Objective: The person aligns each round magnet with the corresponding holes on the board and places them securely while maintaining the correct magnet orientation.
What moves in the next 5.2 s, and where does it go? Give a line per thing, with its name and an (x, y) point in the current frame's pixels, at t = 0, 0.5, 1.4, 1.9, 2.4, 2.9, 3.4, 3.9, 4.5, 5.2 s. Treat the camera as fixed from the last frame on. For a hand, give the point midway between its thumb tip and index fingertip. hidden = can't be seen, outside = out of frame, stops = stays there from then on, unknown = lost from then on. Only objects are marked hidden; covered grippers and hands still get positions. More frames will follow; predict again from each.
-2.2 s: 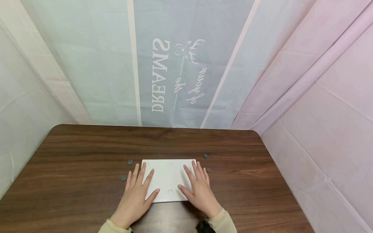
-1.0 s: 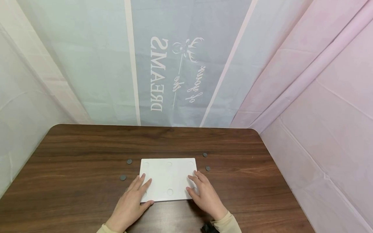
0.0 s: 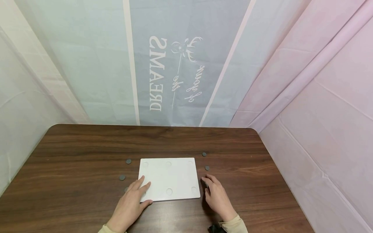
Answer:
round dark gray magnet: hidden (207, 185) (204, 184) (203, 184) (199, 184) (196, 187) (194, 189) stops
right hand: (207, 185) (208, 186) (208, 187) (207, 187) (203, 185) (200, 188) (197, 191) stops

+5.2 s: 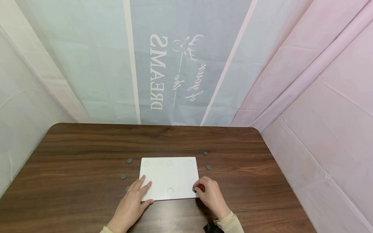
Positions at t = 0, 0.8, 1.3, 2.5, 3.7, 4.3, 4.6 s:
right hand: (198, 190) (204, 179) (209, 175) (207, 175) (208, 175) (209, 176) (207, 174)

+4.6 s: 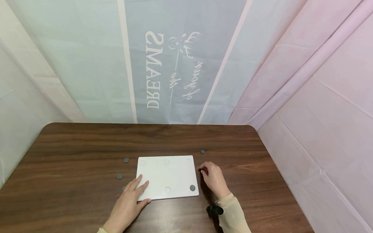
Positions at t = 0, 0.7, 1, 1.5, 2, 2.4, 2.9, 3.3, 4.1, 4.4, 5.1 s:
round dark gray magnet: (200, 170) (194, 165) (193, 164) (191, 162) stops
right hand: (204, 172) (198, 167) (197, 166) (195, 164) (193, 162) (193, 162) (192, 162) (192, 162) (193, 163) (194, 162) (199, 157)

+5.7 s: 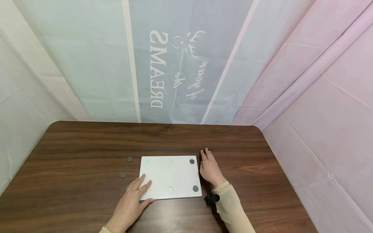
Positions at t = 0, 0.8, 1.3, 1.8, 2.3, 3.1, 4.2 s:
round dark gray magnet: hidden (206, 151) (205, 154) (204, 156) (203, 158) (199, 158) (193, 158)
right hand: (204, 158) (206, 156) (207, 156) (206, 159) (205, 159) (203, 160) (197, 159)

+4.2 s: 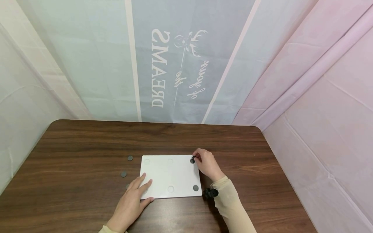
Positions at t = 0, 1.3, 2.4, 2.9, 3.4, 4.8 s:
round dark gray magnet: (194, 157) (183, 159) (173, 160) (171, 159) (169, 160) (170, 162)
right hand: (197, 159) (185, 160) (175, 161) (171, 160) stops

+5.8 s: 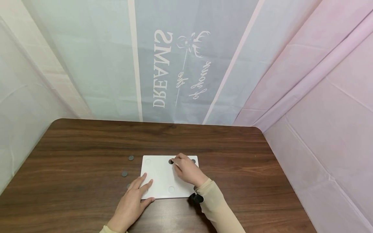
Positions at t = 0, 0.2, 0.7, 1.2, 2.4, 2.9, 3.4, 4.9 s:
right hand: (174, 164) (176, 165) (183, 169) (187, 171) (191, 183) (192, 188) stops

